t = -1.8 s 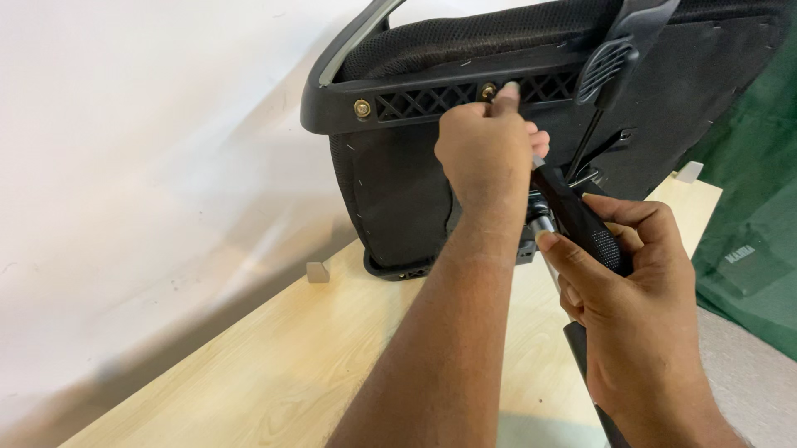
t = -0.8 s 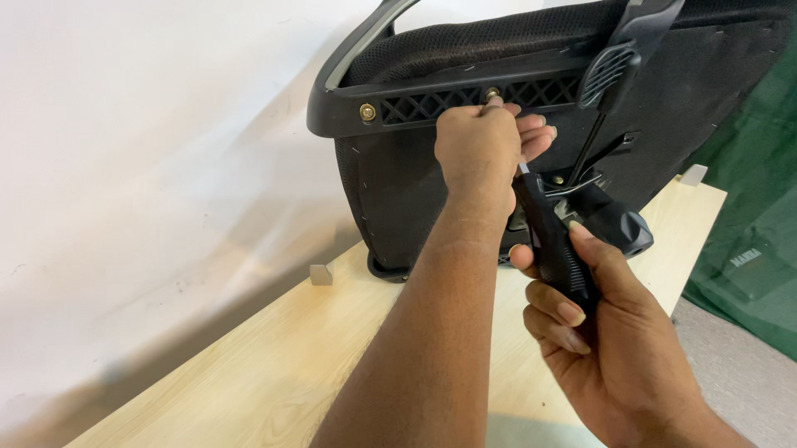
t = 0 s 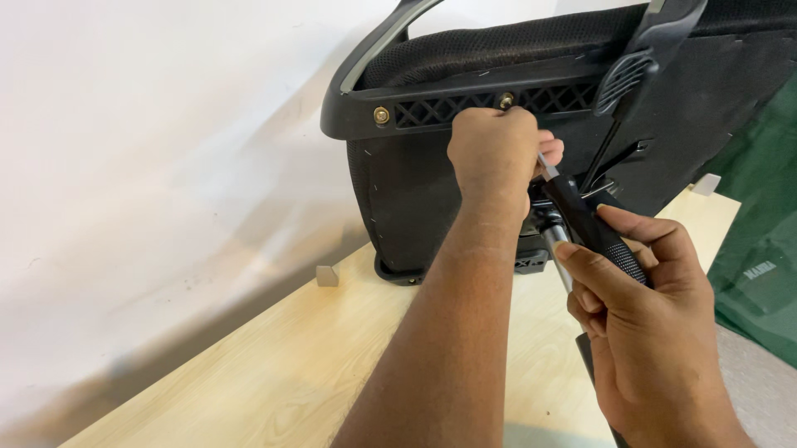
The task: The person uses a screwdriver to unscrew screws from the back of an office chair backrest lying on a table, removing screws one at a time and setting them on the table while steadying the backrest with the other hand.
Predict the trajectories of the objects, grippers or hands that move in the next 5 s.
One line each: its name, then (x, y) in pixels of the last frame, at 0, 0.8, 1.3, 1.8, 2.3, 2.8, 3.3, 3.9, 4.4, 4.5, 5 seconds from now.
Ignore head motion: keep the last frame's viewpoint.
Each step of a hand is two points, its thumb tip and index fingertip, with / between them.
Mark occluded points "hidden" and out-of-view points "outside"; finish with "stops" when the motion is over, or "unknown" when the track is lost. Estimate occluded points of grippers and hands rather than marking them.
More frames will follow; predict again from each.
black-handled screwdriver: (560, 193) (556, 193) (555, 195) (556, 198) (552, 197) (546, 201) (557, 196) (552, 201) (557, 197) (555, 198) (547, 202)
left hand: (521, 114)/(536, 124) (522, 111)/(543, 128) (522, 124)/(540, 140) (519, 121)/(541, 127) (518, 114)/(542, 115) (515, 114)/(539, 126) (522, 111)/(542, 123) (515, 113)/(529, 124) (521, 111)/(532, 124) (519, 112)/(531, 119) (523, 112)/(532, 129)
right hand: (572, 243)/(603, 219) (588, 246)/(598, 238) (564, 248)/(593, 225) (594, 256)/(600, 247) (615, 239)/(565, 231) (627, 256)/(563, 255) (648, 239)/(596, 237) (651, 265)/(600, 256) (601, 234)/(595, 231) (616, 232)/(578, 246) (564, 249)/(570, 244)

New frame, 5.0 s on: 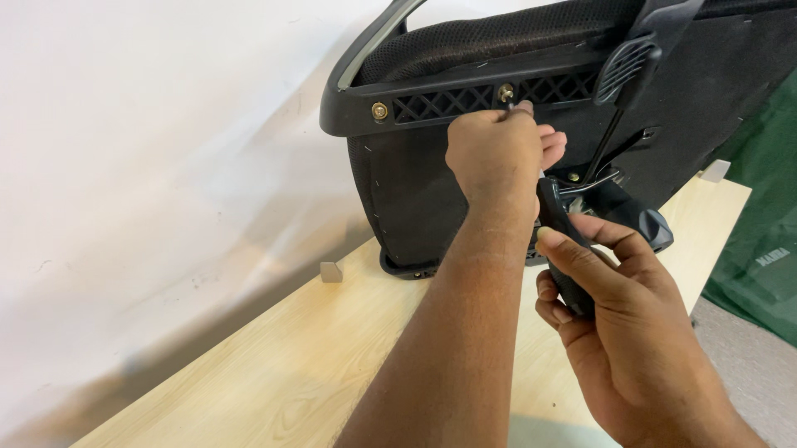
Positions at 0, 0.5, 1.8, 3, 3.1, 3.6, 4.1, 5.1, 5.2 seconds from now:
black-handled screwdriver: (549, 194) (560, 190) (549, 195) (584, 194) (583, 193) (536, 210) (504, 217) (446, 199) (432, 197)
brass screw: (507, 95) (507, 94) (507, 97) (506, 94) (505, 92) (417, 317) (410, 364) hidden hidden
left hand: (523, 102)/(533, 120) (518, 103)/(538, 117) (523, 102)/(543, 113) (514, 96)/(520, 119) (511, 93)/(522, 117) (422, 315)/(407, 325) (402, 370)/(398, 372) (379, 140)/(406, 155) (392, 117)/(413, 136)
right hand: (567, 241)/(573, 236) (582, 235)/(588, 230) (638, 233)/(560, 237) (584, 255)/(609, 236) (585, 255)/(606, 235) (559, 257)/(559, 241) (533, 262)/(529, 248) (478, 243)/(476, 224) (451, 244)/(453, 230)

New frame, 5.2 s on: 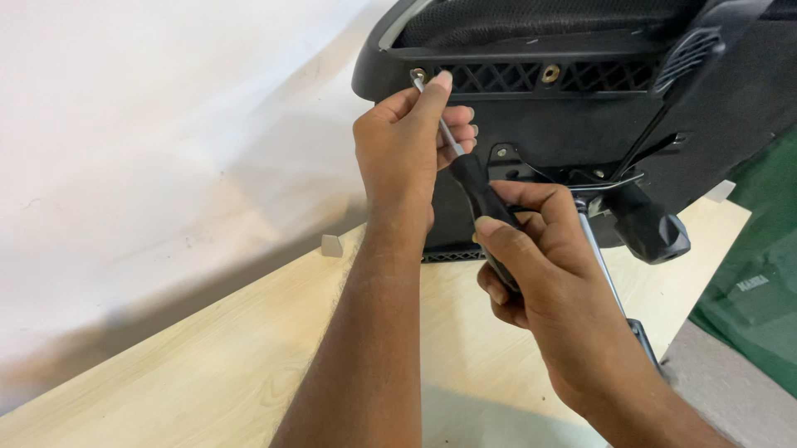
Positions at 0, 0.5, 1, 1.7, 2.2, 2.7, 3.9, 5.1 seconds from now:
black-handled screwdriver: (468, 171) (446, 165) (443, 168) (445, 163) (449, 159) (452, 173) (454, 162) (443, 156)
left hand: (437, 81)/(453, 106) (437, 83)/(453, 109) (431, 82)/(449, 108) (431, 82)/(442, 112) (427, 85)/(458, 98) (441, 101)/(453, 111) (421, 48)/(448, 4) (396, 83)/(444, 31)
right hand: (488, 219)/(487, 208) (464, 211)/(449, 194) (485, 194)/(423, 231) (483, 203)/(447, 234) (513, 202)/(432, 227) (479, 202)/(467, 240) (473, 201)/(476, 221) (470, 178)/(444, 197)

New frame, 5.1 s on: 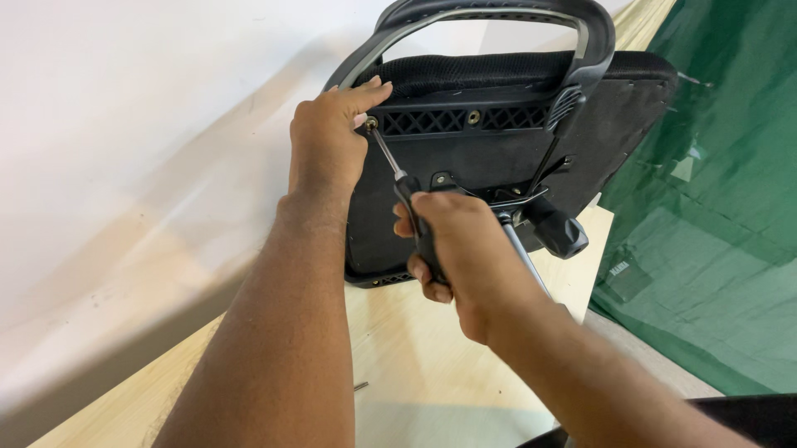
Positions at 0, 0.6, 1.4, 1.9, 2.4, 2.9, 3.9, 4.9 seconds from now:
left hand: (355, 131)/(393, 90) (352, 132)/(391, 91) (355, 129)/(394, 93) (355, 125)/(393, 98) (363, 122)/(391, 94) (369, 125)/(391, 98) (376, 122)/(390, 98) (357, 125)/(390, 92)
right hand: (431, 204)/(411, 222) (429, 204)/(390, 198) (458, 210)/(416, 217) (435, 198)/(395, 216) (429, 212)/(396, 229) (438, 203)/(398, 220) (463, 227)/(425, 224) (408, 192)/(397, 206)

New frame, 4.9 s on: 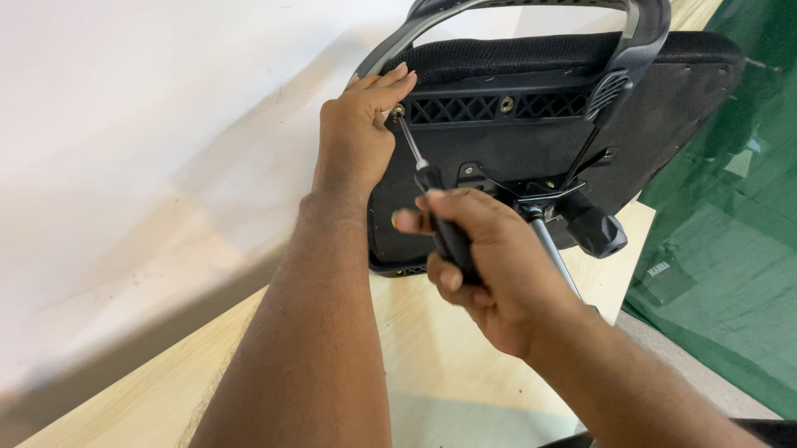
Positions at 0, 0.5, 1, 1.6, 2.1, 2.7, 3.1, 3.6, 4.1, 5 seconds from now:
black-handled screwdriver: (428, 178) (435, 179) (432, 194) (433, 180) (436, 184) (438, 190) (438, 180) (431, 190) (439, 166) (425, 179)
left hand: (380, 108)/(416, 74) (396, 109)/(416, 77) (412, 118)/(414, 74) (409, 115)/(414, 73) (420, 119)/(413, 73) (409, 121)/(421, 158) (394, 125)/(394, 141) (382, 153)/(383, 85) (382, 121)/(381, 83) (415, 125)/(383, 82)
right hand: (429, 179)/(418, 195) (474, 203)/(419, 197) (442, 211)/(435, 221) (447, 178)/(418, 183) (452, 200)/(432, 215) (420, 216)/(431, 203) (467, 197)/(427, 208) (430, 208)/(431, 237) (490, 186)/(420, 181) (462, 216)/(420, 206)

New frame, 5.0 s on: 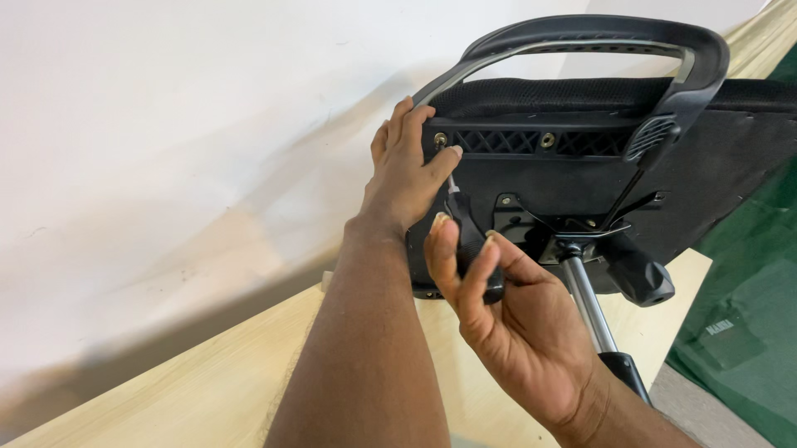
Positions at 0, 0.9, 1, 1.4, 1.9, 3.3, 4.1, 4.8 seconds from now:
black-handled screwdriver: (458, 204) (465, 203) (469, 206) (473, 216) (484, 206) (484, 220) (474, 219) (483, 215)
left hand: (457, 155)/(432, 115) (458, 158)/(433, 113) (450, 152)/(432, 114) (432, 155)/(430, 112) (454, 149)/(432, 117) (465, 164)/(435, 112) (464, 162)/(434, 112) (475, 164)/(437, 116)
right hand: (491, 242)/(450, 228) (494, 223)/(445, 215) (492, 215)/(445, 209) (460, 232)/(459, 226) (519, 222)/(481, 232) (494, 222)/(473, 249) (487, 226)/(461, 248) (492, 214)/(484, 229)

